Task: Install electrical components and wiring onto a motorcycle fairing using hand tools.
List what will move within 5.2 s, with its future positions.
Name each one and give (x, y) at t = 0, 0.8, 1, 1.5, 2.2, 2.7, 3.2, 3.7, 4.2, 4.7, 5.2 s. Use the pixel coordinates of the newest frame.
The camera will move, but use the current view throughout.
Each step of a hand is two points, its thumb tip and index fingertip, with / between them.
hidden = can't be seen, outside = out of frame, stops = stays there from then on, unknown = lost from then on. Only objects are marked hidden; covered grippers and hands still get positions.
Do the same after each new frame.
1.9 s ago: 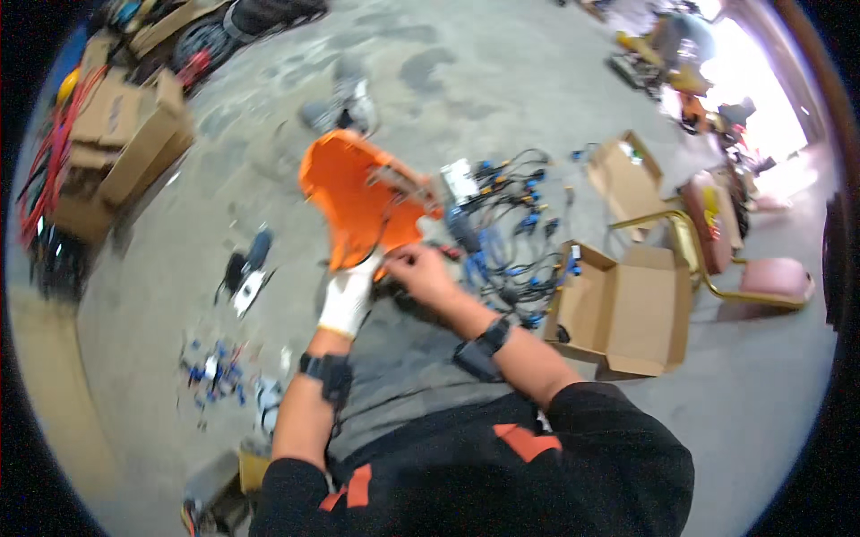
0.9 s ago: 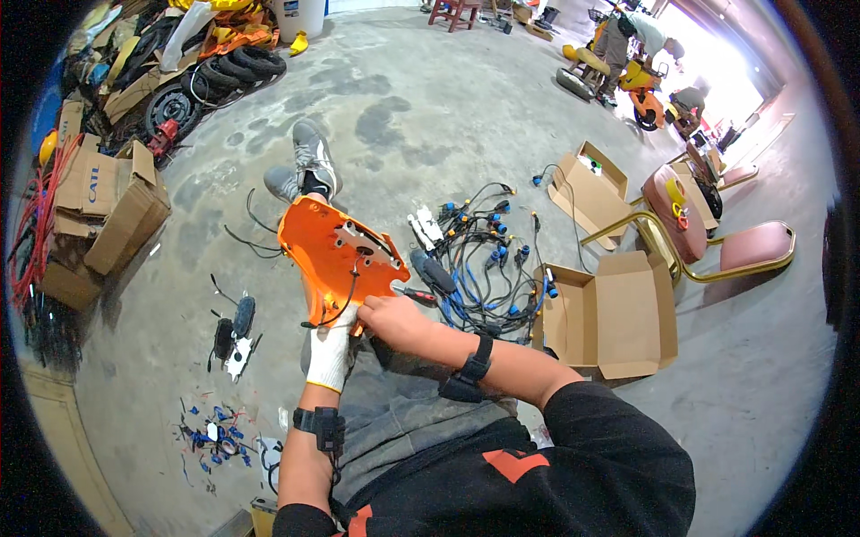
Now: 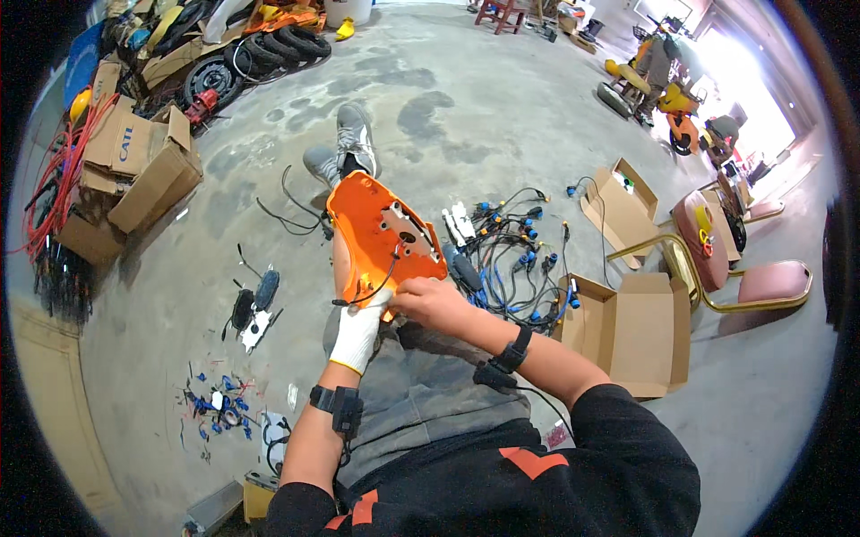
orange plastic motorcycle fairing: (383, 239) (392, 242) (375, 231) (261, 279) (290, 258) (354, 240) (363, 231) (372, 232) (381, 237) (379, 237) (396, 234)
blue and black cordless drill: hidden hidden hidden (467, 355) (483, 332) (503, 313) (461, 321) (450, 336) (453, 328) (451, 312) (450, 302)
left hand: (387, 292)/(386, 290) (388, 300)/(386, 296) (380, 290)/(378, 284) (292, 304)/(298, 304) (324, 298)/(329, 290) (370, 289)/(371, 279) (376, 294)/(373, 282) (382, 296)/(378, 282) (380, 296)/(384, 298) (385, 298)/(387, 295) (391, 299)/(392, 304)
right hand: (402, 311)/(399, 303) (401, 314)/(401, 308) (415, 296)/(422, 294) (477, 388)/(480, 350) (486, 354)/(488, 324) (496, 345)/(488, 316) (468, 354)/(453, 330) (465, 367)/(444, 315) (465, 359)/(446, 326) (463, 338)/(447, 324) (460, 325)/(449, 318)

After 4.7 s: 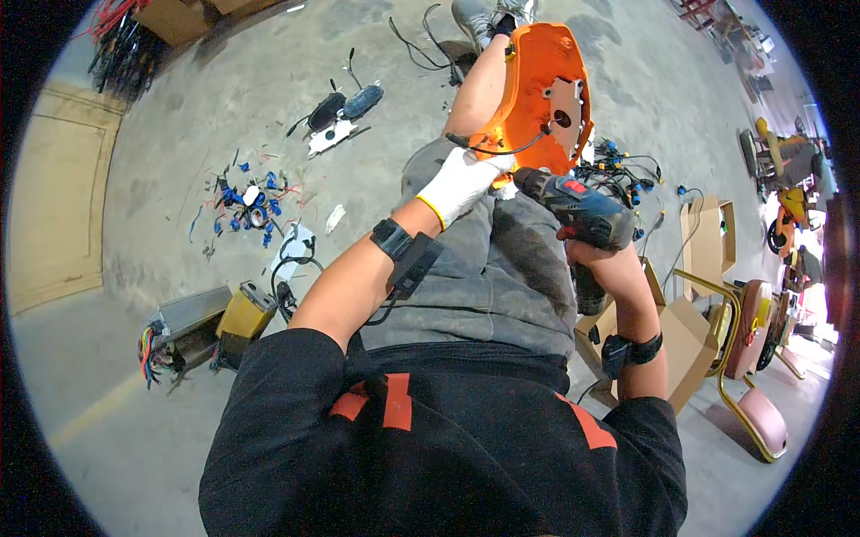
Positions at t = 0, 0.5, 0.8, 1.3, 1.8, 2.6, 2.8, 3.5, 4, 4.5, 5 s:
orange plastic motorcycle fairing: (540, 102) (556, 110) (562, 111) (558, 113) (553, 111) (535, 99) (536, 101) (546, 105) (549, 104) (550, 109) (553, 112)
blue and black cordless drill: (583, 215) (596, 205) (600, 195) (596, 181) (582, 171) (582, 179) (587, 187) stops
right hand: (575, 248)/(567, 225) (588, 233)/(579, 220) (593, 221)/(583, 209) (585, 210)/(576, 205) (572, 206)/(567, 197) (567, 210)/(569, 202) (572, 214)/(569, 204) (582, 218)/(570, 193) (587, 221)/(575, 208) stops

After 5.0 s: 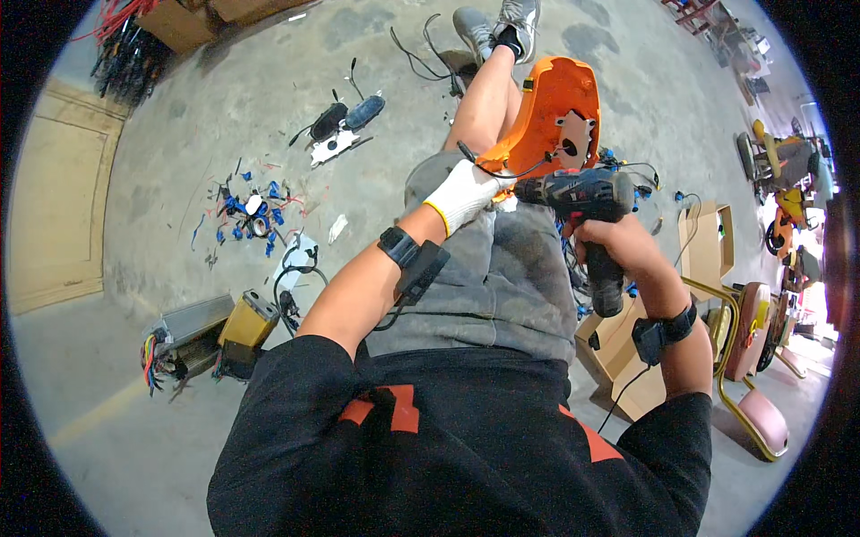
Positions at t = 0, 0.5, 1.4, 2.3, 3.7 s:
orange plastic motorcycle fairing: (551, 124) (552, 120) (551, 115) (530, 114) (461, 101)
blue and black cordless drill: (589, 203) (582, 188) (575, 181) (588, 210) (541, 279)
left hand: (514, 177)/(511, 181) (509, 183)/(511, 178) (506, 181)/(513, 171) (506, 173)/(506, 168) (459, 152)/(461, 147)
right hand: (582, 234)/(572, 223) (574, 221)/(570, 211) (565, 212)/(566, 205) (575, 239)/(567, 221) (548, 279)/(558, 265)

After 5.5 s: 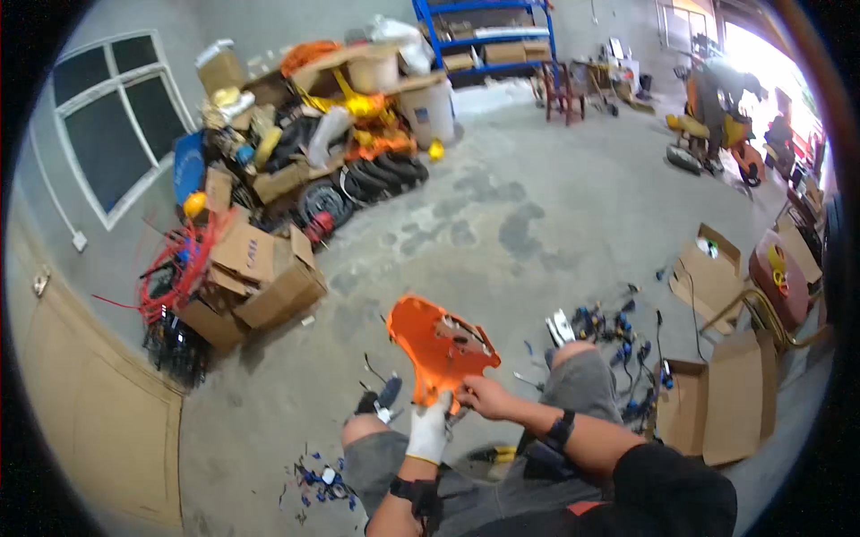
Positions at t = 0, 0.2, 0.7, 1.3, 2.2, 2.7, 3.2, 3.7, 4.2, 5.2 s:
orange plastic motorcycle fairing: (438, 349) (424, 349) (424, 337) (435, 330) (469, 317) (458, 321) (448, 326) (433, 328) (424, 344) (400, 349)
left hand: (448, 390)/(442, 383) (432, 390)/(432, 385) (437, 364)/(437, 359) (451, 360)/(462, 361) (458, 372)/(465, 373) (428, 367)/(450, 365) (440, 365)/(456, 357) (453, 369)/(459, 361) (444, 373)/(450, 369) (429, 372)/(429, 366)
right hand: (460, 395)/(462, 392) (448, 382)/(453, 383) (459, 361)/(467, 371) (464, 347)/(460, 355) (480, 343)/(486, 351) (473, 348)/(481, 354) (470, 351)/(481, 354) (464, 350)/(463, 355) (451, 362)/(454, 365) (441, 365)/(441, 372)

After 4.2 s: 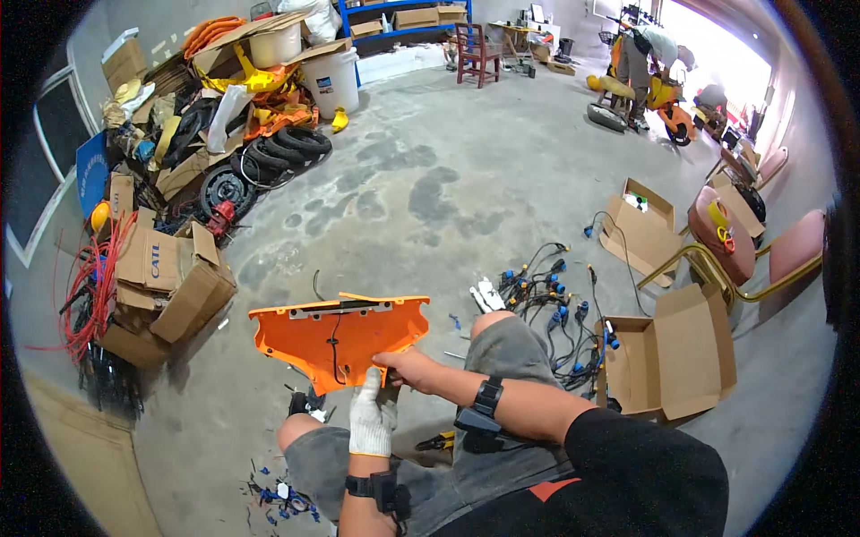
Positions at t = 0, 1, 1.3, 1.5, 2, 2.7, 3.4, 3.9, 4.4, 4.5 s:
orange plastic motorcycle fairing: (340, 338) (314, 348) (313, 354) (315, 350) (313, 354) (310, 354) (306, 347) (308, 356) stops
left hand: (368, 370)/(375, 364) (351, 371)/(350, 362) (349, 376)/(344, 367) (348, 376)/(345, 368) (349, 380)/(353, 367) (344, 382)/(361, 368) (353, 371)/(359, 357) (364, 373)/(355, 358) stops
right hand: (373, 355)/(378, 358) (363, 362)/(365, 368) (366, 368)/(371, 375) (366, 370)/(371, 378) (365, 372)/(366, 377) (372, 366)/(373, 377) (375, 362)/(372, 370) (380, 356)/(372, 362) stops

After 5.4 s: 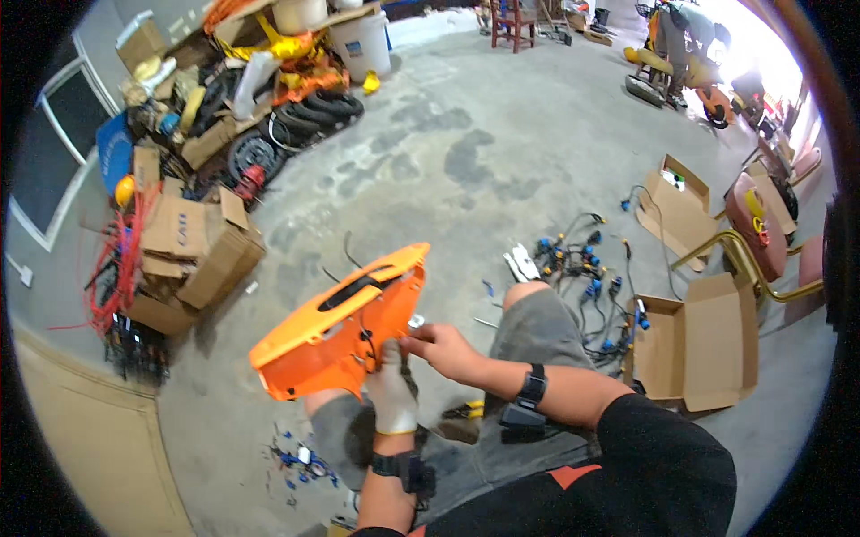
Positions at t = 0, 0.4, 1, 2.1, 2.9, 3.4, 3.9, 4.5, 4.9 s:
left hand: (386, 342)/(390, 336) (383, 341)/(388, 336) (382, 343)/(386, 333) (377, 338)/(377, 321) (380, 337)/(394, 321) (376, 340)/(390, 322) (375, 343)/(393, 322) (369, 352)/(390, 330) (370, 348)/(388, 326)
right hand: (399, 342)/(403, 345) (398, 339)/(403, 345) (401, 345)/(403, 351) (430, 301)/(421, 304) (417, 332)/(413, 323) (412, 351)/(408, 338) (410, 356)/(406, 339) (400, 368)/(397, 350) (402, 364)/(399, 344)

